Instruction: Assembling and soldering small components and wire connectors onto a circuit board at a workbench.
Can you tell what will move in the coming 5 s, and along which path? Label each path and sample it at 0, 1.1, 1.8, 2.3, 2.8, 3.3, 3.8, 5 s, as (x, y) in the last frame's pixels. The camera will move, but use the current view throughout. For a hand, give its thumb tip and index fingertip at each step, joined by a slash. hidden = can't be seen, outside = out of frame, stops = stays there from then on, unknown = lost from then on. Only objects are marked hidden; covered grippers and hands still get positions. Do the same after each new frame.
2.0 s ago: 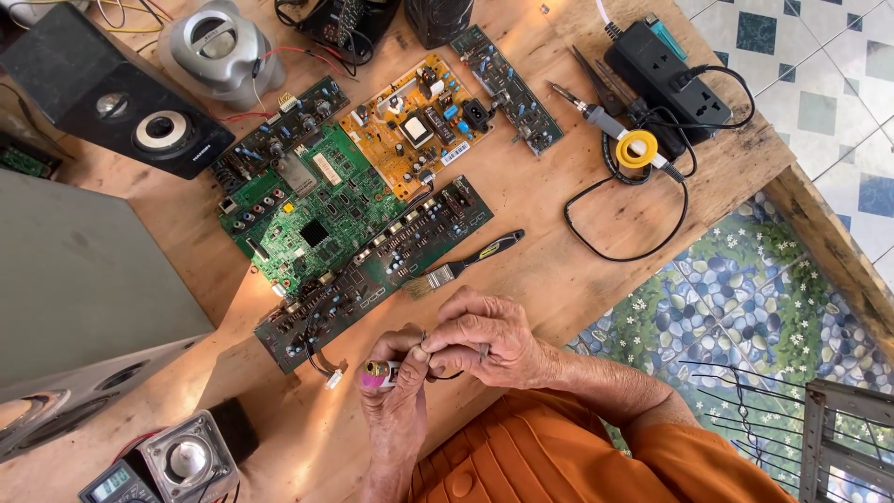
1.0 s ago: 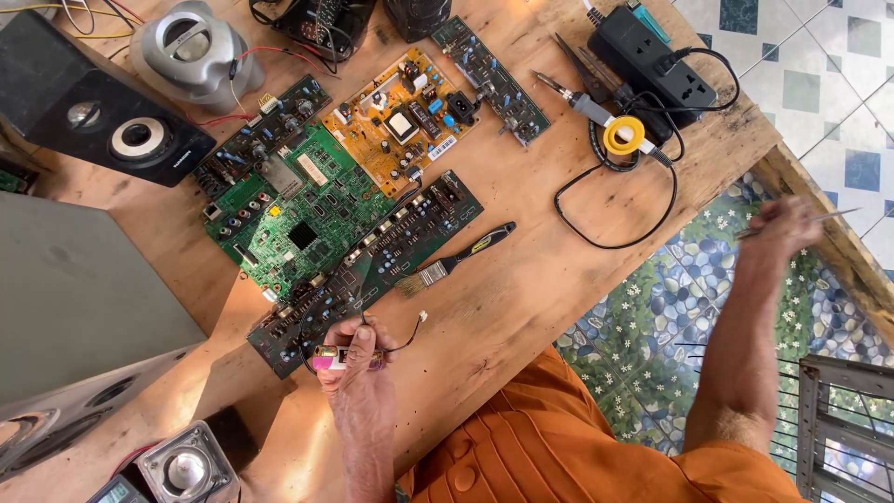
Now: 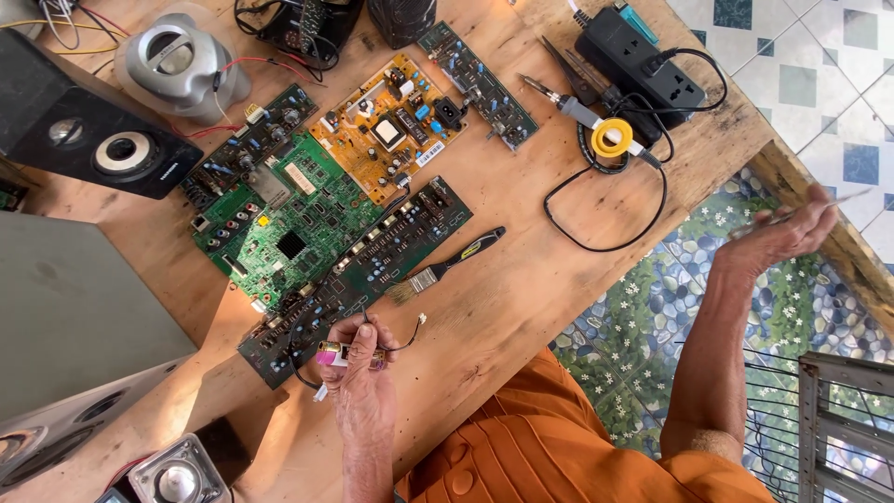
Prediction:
white lighter with pink top: (339, 356) (324, 336) (252, 240) (244, 158) (296, 70) (300, 67) (196, 121) (237, 171)
clear-handled tester screwdriver: (796, 214) (501, 199) stops
short black wire with white connector: (404, 345) (359, 295) (260, 112) (269, 44) outside (311, 1) (232, 77) hidden
left hand: (369, 327)/(370, 324) (351, 294)/(350, 290) (214, 224)/(244, 194) (241, 155)/(246, 143) (290, 86)/(274, 47) (287, 79)/(276, 53) (230, 93)/(226, 89) (271, 160)/(269, 172)
right hand: (818, 207)/(814, 190) (373, 304)/(358, 279) (283, 133)/(284, 132) (308, 61)/(298, 58) (355, 15)/(339, 18) (351, 16)/(336, 21) (276, 79)/(270, 68) (230, 153)/(238, 145)

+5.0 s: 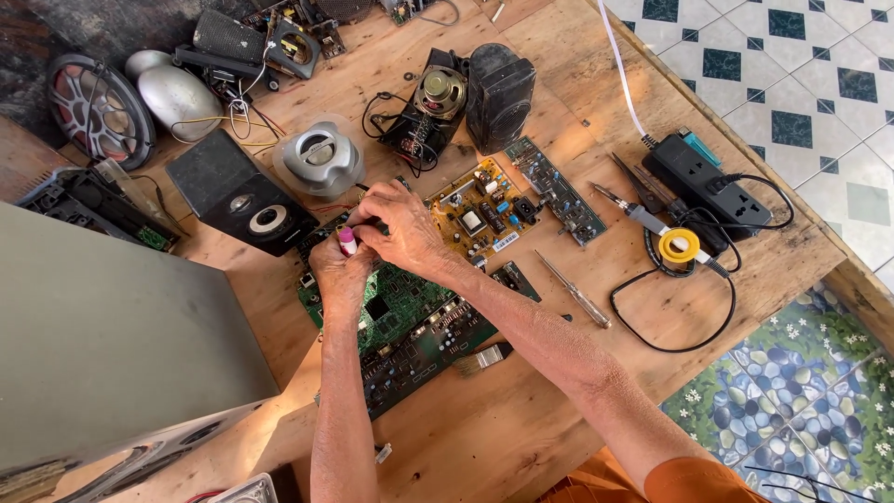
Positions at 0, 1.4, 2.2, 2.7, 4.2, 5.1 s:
white lighter with pink top: (348, 242) (305, 293) (306, 310) (333, 301) (328, 320) (329, 299)
left hand: (375, 236)/(372, 245) (334, 255)/(329, 249) (333, 274)/(330, 271) (326, 297)/(334, 284) (337, 309)/(323, 302) (333, 285)/(318, 290)
right hand: (352, 228)/(359, 223) (346, 252)/(349, 246) (338, 269)/(346, 269) (339, 259)/(337, 255) (337, 271)/(339, 269) (338, 271)/(336, 271)

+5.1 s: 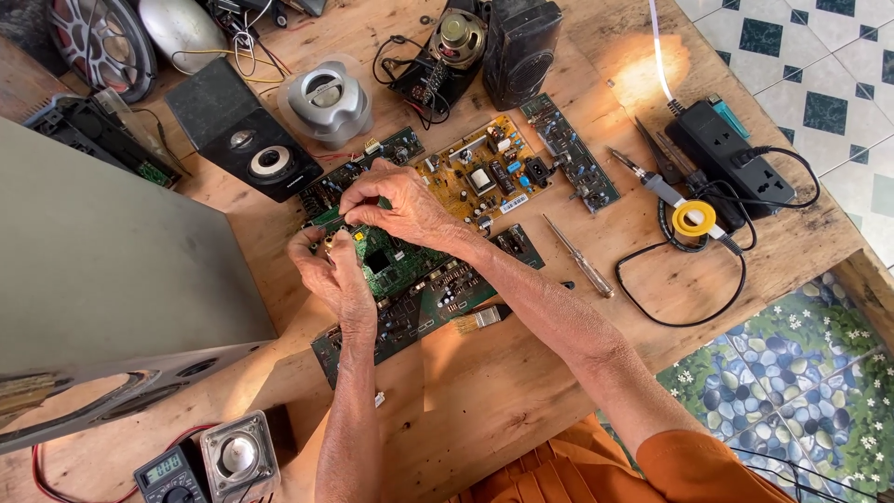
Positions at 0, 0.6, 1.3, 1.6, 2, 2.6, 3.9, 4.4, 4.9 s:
white lighter with pink top: (331, 246) (328, 245) (332, 237) (330, 234) (333, 235) (332, 236) (322, 285) (303, 331) (304, 336)
short black wire with white connector: (335, 228) (330, 227) hidden hidden hidden hidden (340, 194) (343, 196) (348, 191)
left hand: (335, 232)/(320, 235) (337, 230)/(316, 228) (342, 224)/(313, 217) (340, 219)/(313, 213) (343, 220)/(318, 214) (344, 220)/(318, 216) (330, 290)/(317, 278) (312, 338)/(278, 323) (310, 348)/(284, 334)
right hand: (341, 215)/(339, 215) (338, 215)/(339, 212) (337, 214)/(343, 214) (348, 214)/(353, 214) (355, 217)/(359, 216) (353, 215)/(363, 218) (355, 199)/(358, 197) (356, 201)/(358, 198) (361, 196)/(365, 195)

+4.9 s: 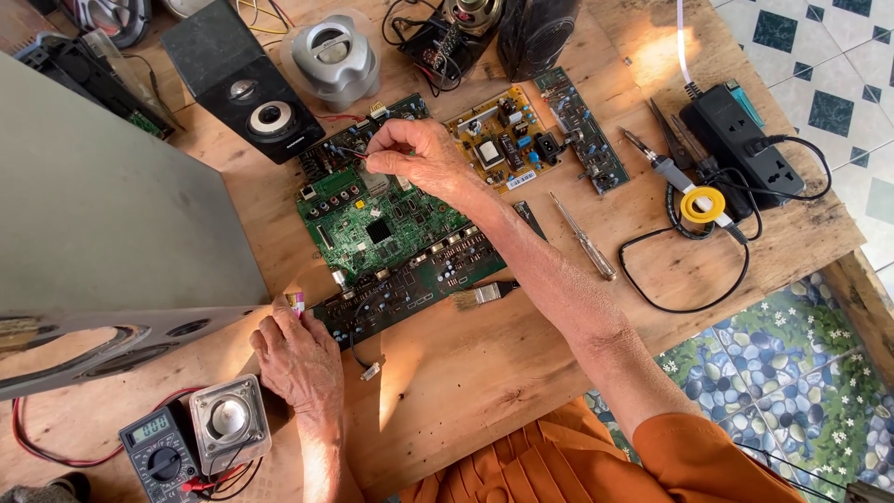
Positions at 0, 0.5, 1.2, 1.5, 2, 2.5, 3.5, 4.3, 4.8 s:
short black wire with white connector: (351, 152) (354, 151) (356, 149) (349, 167) (355, 164) (364, 181) (351, 175) (356, 178) (356, 194)
left hand: (303, 315)/(277, 299) (301, 316)/(280, 303) (323, 298)/(316, 285) (335, 211)/(344, 195) (347, 173)/(349, 162) (351, 180)/(343, 181) (340, 198)/(349, 195) (327, 195)/(337, 204) (334, 198)/(339, 200)
right hand: (364, 158)/(368, 158) (364, 158)/(367, 157) (370, 157)/(373, 160) (354, 173)/(366, 175) (363, 175)/(377, 171) (373, 181)/(383, 183) (371, 154)/(364, 164) (378, 160)/(382, 161) (369, 180)/(382, 186)

